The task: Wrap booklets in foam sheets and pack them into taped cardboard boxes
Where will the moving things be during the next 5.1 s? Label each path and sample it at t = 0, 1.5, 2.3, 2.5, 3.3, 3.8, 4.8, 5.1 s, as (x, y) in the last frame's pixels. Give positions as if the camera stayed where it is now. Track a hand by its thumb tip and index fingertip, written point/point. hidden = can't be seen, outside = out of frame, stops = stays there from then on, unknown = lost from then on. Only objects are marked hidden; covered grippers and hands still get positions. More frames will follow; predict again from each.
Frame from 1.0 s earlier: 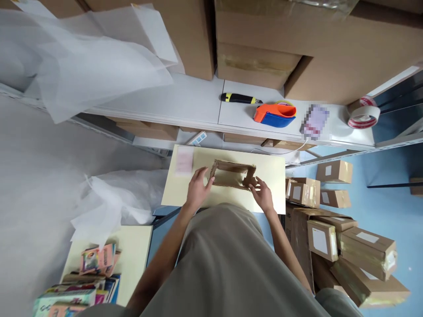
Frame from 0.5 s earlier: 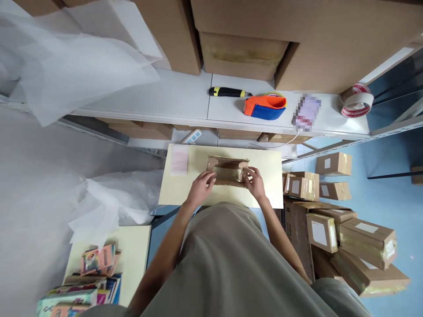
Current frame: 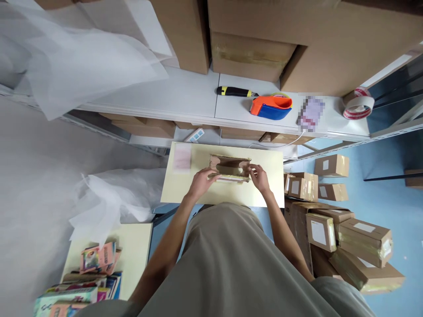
orange and blue tape dispenser: (271, 107) (271, 107) (268, 107) (266, 106) (242, 156) (229, 169) (242, 180) (228, 168)
left hand: (219, 175)/(218, 175) (217, 170)/(218, 166) (242, 125)/(244, 117) (247, 117)/(250, 109) (228, 173)/(226, 169) (207, 169)/(210, 165) (199, 168)/(203, 171) (209, 165)/(210, 168)
right hand: (249, 168)/(247, 166) (252, 170)/(251, 168) (265, 115)/(277, 100) (260, 112)/(271, 101) (230, 166)/(235, 157) (218, 179)/(226, 168) (221, 187)/(243, 187) (207, 173)/(229, 176)

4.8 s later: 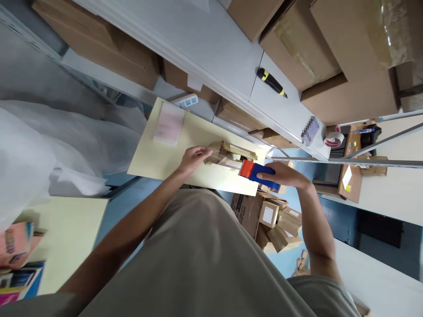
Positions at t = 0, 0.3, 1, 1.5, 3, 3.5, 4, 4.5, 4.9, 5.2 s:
orange and blue tape dispenser: (259, 173) (250, 159) (247, 158) (243, 162) (231, 165) (246, 157) (238, 156) (262, 153) (256, 159) (245, 161)
left hand: (217, 151)/(212, 153) (217, 148)/(213, 151) (219, 159)/(212, 145) (228, 166)/(226, 143) (224, 161)/(225, 152) (219, 162)/(219, 152) (234, 164)/(229, 146) (235, 165)/(227, 145) (231, 166)/(223, 147) (229, 168)/(221, 149)
right hand: (252, 178)/(263, 181) (240, 161)/(257, 169) (234, 160)/(248, 165) (232, 164)/(246, 169) (220, 167)/(239, 170) (242, 160)/(251, 160) (239, 159)/(242, 153) (262, 155)/(266, 154) (257, 161)/(261, 158) (250, 162)/(252, 161)

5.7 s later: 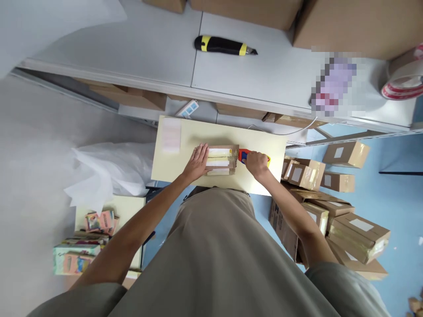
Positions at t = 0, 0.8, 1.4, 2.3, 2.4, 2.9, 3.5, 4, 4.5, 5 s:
small cardboard box: (219, 159) (217, 162) (207, 177) (216, 160) (215, 161) (216, 162) (216, 146) (214, 159) stops
orange and blue tape dispenser: (250, 158) (251, 167) (263, 129) (268, 78) stops
left hand: (216, 169)/(210, 148) (210, 169)/(210, 148) (237, 144)/(234, 114) (192, 159)/(192, 153) (195, 160)/(196, 156) (196, 160)/(200, 160) (189, 163)/(194, 156) (185, 164)/(192, 154) (193, 160)/(193, 147) (194, 164)/(185, 150)
right hand: (241, 164)/(249, 163) (245, 169)/(251, 170) (251, 140)/(268, 126) (236, 155)/(240, 153) (233, 162)/(236, 161) (233, 163)/(234, 162) (232, 167)/(234, 167) (239, 170)/(234, 169) (231, 162)/(234, 161) (234, 164)/(238, 164)

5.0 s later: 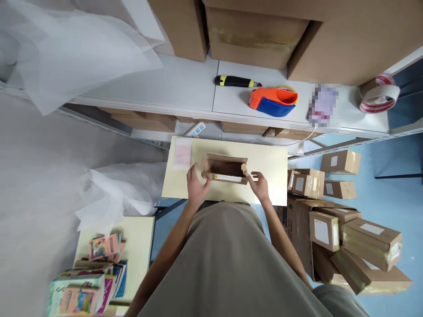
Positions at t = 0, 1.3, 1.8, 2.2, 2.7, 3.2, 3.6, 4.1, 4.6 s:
foam-wrapped pink booklet: (182, 153) (182, 153) (182, 153) (179, 152) (182, 151) (178, 154) (207, 151) (234, 165) (233, 173)
left hand: (209, 176)/(201, 163) (217, 188)/(218, 180) (183, 170)/(188, 165) (174, 162)/(174, 156) (176, 158)/(176, 157) (172, 158)/(172, 158) (193, 160)/(193, 159) (222, 169)/(225, 168) (221, 171)/(227, 170)
right hand: (246, 173)/(249, 174) (250, 167)/(244, 164) (205, 167)/(203, 167) (175, 163)/(179, 159) (180, 169)/(185, 162) (173, 177)/(172, 170) (228, 171)/(230, 164) (244, 173)/(244, 168) (246, 172)/(244, 168)

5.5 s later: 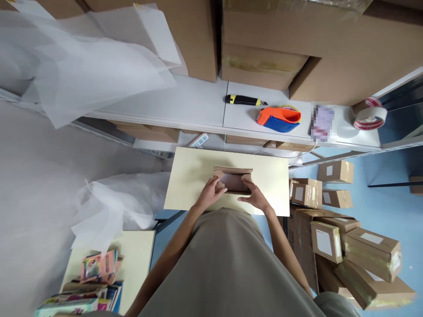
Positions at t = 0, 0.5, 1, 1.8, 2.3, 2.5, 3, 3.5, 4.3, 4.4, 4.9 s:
orange and blue tape dispenser: (279, 118) (279, 118) (279, 118) (279, 118) (276, 118) (276, 120) (245, 177) (226, 187) (212, 200) (213, 201) (229, 198)
left hand: (224, 189)/(222, 178) (218, 181)/(215, 165) (216, 184)/(219, 178) (221, 175)/(225, 170) (277, 135)/(283, 130) (269, 147)/(271, 141) (236, 188)/(236, 185) (207, 185)/(211, 176) (192, 189)/(199, 190) (193, 190)/(200, 190) (201, 183)/(204, 186)
right hand: (238, 196)/(241, 182) (251, 182)/(254, 170) (249, 186)/(248, 181) (255, 178)/(253, 172) (273, 121)/(280, 110) (268, 128)/(274, 119) (239, 185)/(242, 179) (222, 195)/(228, 186) (207, 210)/(216, 201) (205, 208)/(217, 202) (210, 202)/(230, 206)

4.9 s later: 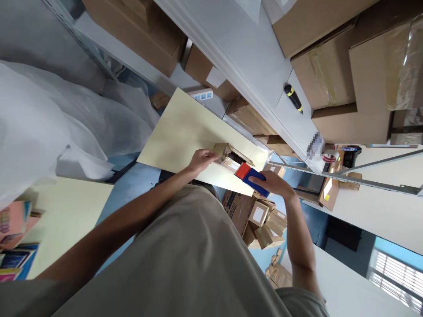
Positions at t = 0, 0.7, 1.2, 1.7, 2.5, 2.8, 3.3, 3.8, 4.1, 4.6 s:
orange and blue tape dispenser: (252, 179) (256, 166) (247, 160) (247, 164) (249, 169) (247, 171) (238, 170) (247, 176) (265, 185) (249, 178)
left hand: (225, 155)/(219, 157) (221, 147)/(217, 150) (219, 151)/(219, 150) (221, 160)/(217, 143) (223, 163)/(228, 156) (222, 164)/(228, 156) (225, 159)/(221, 153) (229, 159)/(225, 160) stops
right hand: (244, 178)/(256, 186) (246, 165)/(263, 175) (238, 158)/(254, 165) (236, 163)/(252, 166) (242, 168)/(254, 169) (240, 172)/(250, 170) (239, 171)/(243, 167) (250, 177)/(251, 177) (266, 186)/(269, 191) (251, 179)/(253, 181)

